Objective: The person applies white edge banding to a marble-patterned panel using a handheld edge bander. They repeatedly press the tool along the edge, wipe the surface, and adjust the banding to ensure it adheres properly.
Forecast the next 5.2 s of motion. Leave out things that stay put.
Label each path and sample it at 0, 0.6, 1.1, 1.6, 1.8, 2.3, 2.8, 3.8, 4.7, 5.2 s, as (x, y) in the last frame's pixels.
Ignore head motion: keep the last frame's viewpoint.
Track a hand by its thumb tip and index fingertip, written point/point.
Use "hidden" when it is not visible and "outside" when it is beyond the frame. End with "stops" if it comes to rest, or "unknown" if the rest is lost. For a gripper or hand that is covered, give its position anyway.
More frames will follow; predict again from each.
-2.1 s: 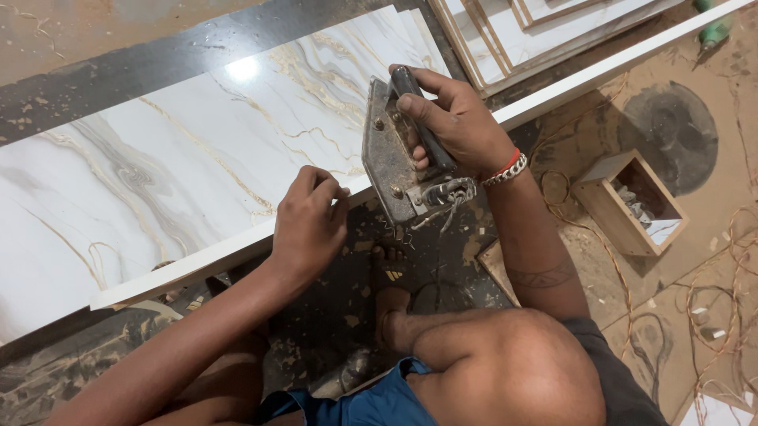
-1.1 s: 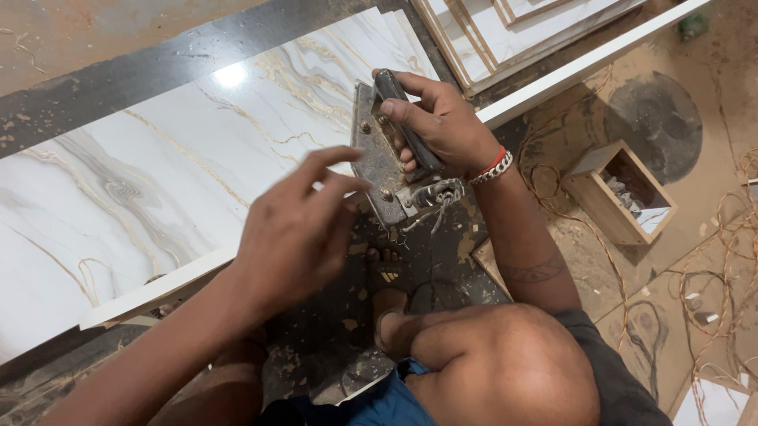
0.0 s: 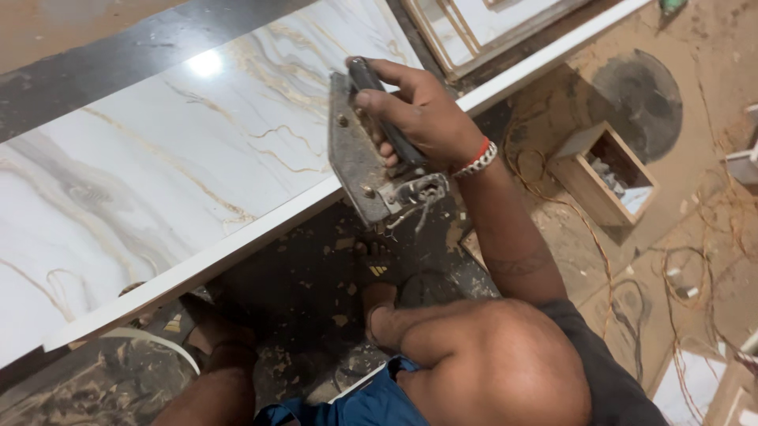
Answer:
metal clothes iron with black handle: (371, 143) (372, 142) (390, 137) (416, 117) (375, 137) (325, 174) (328, 173) (328, 196) (323, 201) (323, 201)
iron power cord with connector: (420, 188) (422, 190) (447, 179) (474, 156) (434, 182) (385, 215) (384, 215) (369, 231) (364, 237) (365, 237)
white edge banding strip: (326, 189) (322, 190) (337, 178) (344, 171) (325, 181) (293, 203) (292, 205) (401, 138) (396, 154) (400, 155)
left hand: (363, 366)/(372, 341) (291, 201)/(284, 198) (291, 210)/(297, 204) (282, 217)/(291, 205) (286, 225)/(287, 212) (276, 247)/(271, 224) (270, 237)/(271, 225) (266, 221)/(258, 222) (265, 233)/(259, 235) (275, 237)/(265, 224)
right hand: (363, 98)/(351, 65) (360, 98)/(350, 68) (386, 88)/(373, 67) (424, 61)/(411, 56) (372, 88)/(363, 63) (312, 127)/(300, 106) (311, 129)/(300, 99) (302, 150)/(294, 112) (294, 160)/(286, 120) (295, 159)/(289, 118)

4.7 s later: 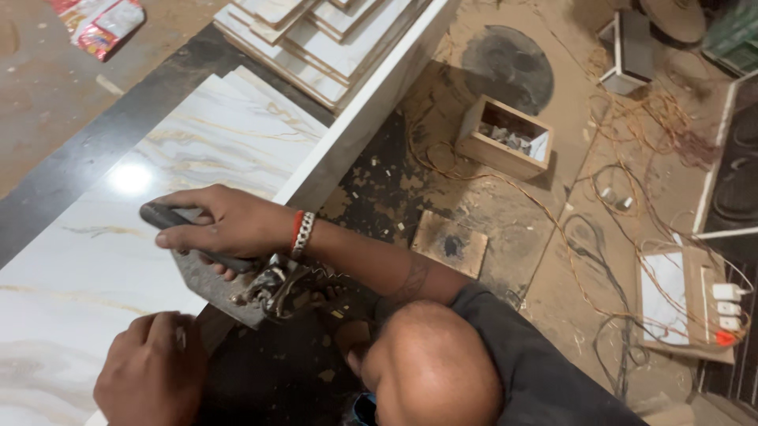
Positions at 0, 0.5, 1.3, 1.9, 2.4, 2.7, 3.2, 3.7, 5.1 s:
metal clothes iron with black handle: (217, 267) (217, 267) (220, 258) (212, 259) (212, 257) (209, 258) (208, 251) (276, 180) (206, 265)
iron power cord with connector: (272, 282) (273, 281) (279, 280) (278, 275) (278, 272) (278, 272) (281, 268) (342, 194) (277, 284)
white edge banding strip: (284, 195) (285, 195) (202, 297) (196, 298) (198, 296) (196, 296) (200, 293) (214, 258) (194, 303)
left hand: (185, 319)/(180, 324) (193, 319)/(180, 311) (193, 323)/(183, 321) (189, 321)/(179, 320) (189, 321)/(179, 319) (190, 318)/(178, 318) (177, 326)/(171, 317) (182, 298)/(161, 300) (178, 336)/(173, 336)
right hand: (161, 244)/(153, 211) (163, 243)/(155, 207) (170, 235)/(159, 202) (168, 231)/(157, 206) (168, 231)/(158, 206) (168, 231)/(159, 202) (173, 219)/(163, 203) (262, 135)/(261, 137) (169, 236)/(160, 213)

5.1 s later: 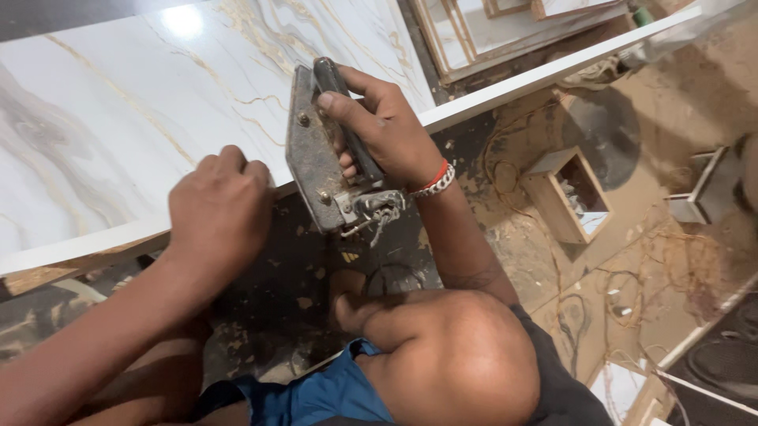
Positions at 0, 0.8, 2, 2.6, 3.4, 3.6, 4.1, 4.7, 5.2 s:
iron power cord with connector: (379, 204) (383, 200) (360, 209) (380, 202) stops
left hand: (253, 194)/(249, 192) (250, 210)/(252, 195) (260, 198)/(251, 192) (256, 193)/(255, 185) (374, 344)/(345, 361) (391, 324)/(363, 339) (383, 355)/(385, 340) (244, 175)/(229, 169) (250, 188)/(249, 189)
right hand: (327, 100)/(315, 72) (327, 98)/(315, 73) (307, 112)/(304, 54) (323, 101)/(311, 54) stops

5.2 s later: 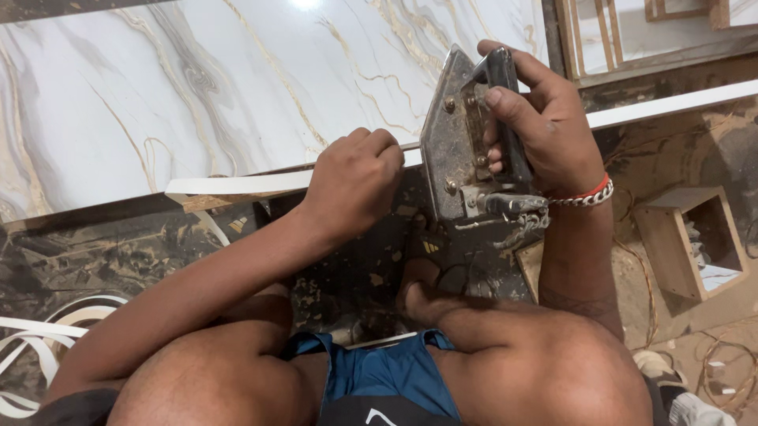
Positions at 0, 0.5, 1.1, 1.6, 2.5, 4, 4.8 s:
metal clothes iron with black handle: (468, 137) (469, 138) (470, 140) (470, 139) (468, 139) (582, 130) (457, 145)
iron power cord with connector: (516, 206) (515, 206) (515, 207) (514, 208) (516, 207) (635, 183) (505, 206)
white edge banding strip: (412, 157) (411, 158) (410, 158) (410, 159) (412, 158) (473, 145) (398, 159)
left hand: (386, 167)/(384, 167) (386, 169)/(387, 166) (397, 170)/(388, 168) (398, 170)/(386, 168) (398, 166)/(396, 162) (373, 177)/(382, 164) (390, 76)/(379, 73)
right hand: (489, 93)/(480, 49) (489, 93)/(480, 51) (492, 94)/(481, 51) (492, 94)/(482, 51) (490, 92)/(479, 53) (649, 79)/(631, 102) (483, 88)/(470, 89)

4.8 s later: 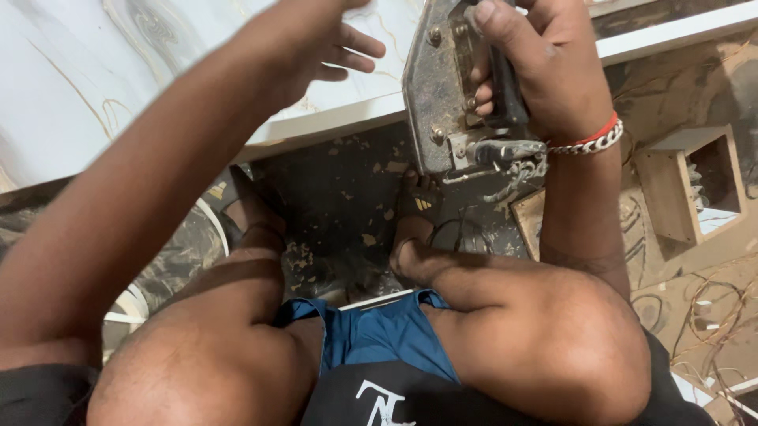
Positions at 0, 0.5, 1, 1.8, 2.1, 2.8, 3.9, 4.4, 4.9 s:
metal clothes iron with black handle: (456, 83) (458, 82) (459, 87) (460, 84) (554, 118) (567, 203) stops
iron power cord with connector: (512, 151) (506, 155) (507, 155) (477, 158) (568, 187) (563, 234) (596, 247) (570, 241) (599, 262)
white edge banding strip: (385, 105) (385, 105) (385, 105) (395, 106) (454, 87) (527, 64) (530, 72) stops
left hand: (374, 1)/(362, 1) outside outside/(392, 5) (390, 131)/(383, 102) (400, 117)/(400, 93) (460, 95)/(473, 71) (534, 219)/(550, 210) (510, 215)/(526, 207) (521, 194)/(551, 188)
right hand: (487, 6)/(471, 10) (488, 14)/(469, 5) (490, 13)/(473, 9) (500, 17)/outside (646, 70)/(607, 94) (603, 179)/(594, 181) (599, 243)/(612, 250) (580, 237)/(593, 240) (607, 249)/(627, 252)

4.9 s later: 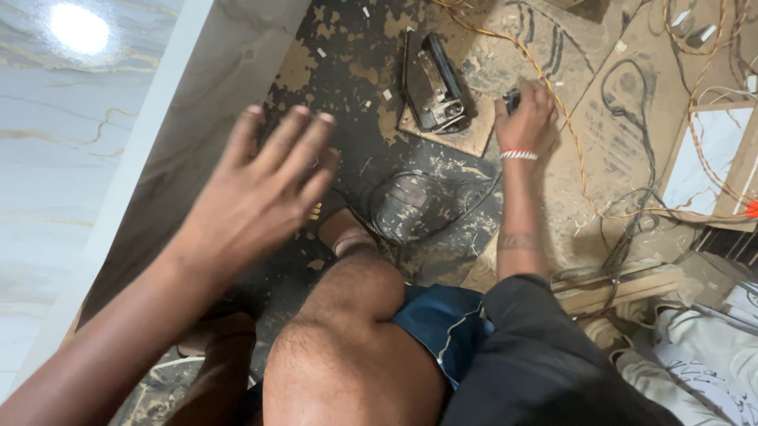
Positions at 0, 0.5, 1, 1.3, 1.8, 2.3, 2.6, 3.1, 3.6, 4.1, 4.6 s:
left hand: (298, 190)/(321, 155) (367, 217)/(382, 192) (362, 222)/(378, 196) (343, 228)/(365, 196) (333, 236)/(367, 198) (358, 235)/(380, 202) (388, 218)/(402, 196) (381, 223)/(389, 205) (374, 227)/(381, 208) (374, 231)/(381, 212) (380, 228)/(385, 204)
right hand: (495, 95)/(514, 80) (456, 100)/(461, 97) (469, 88)/(476, 88) (454, 101)/(460, 96) (457, 105)/(462, 99) (479, 99)/(485, 96) (657, 158)/(666, 156) unknown

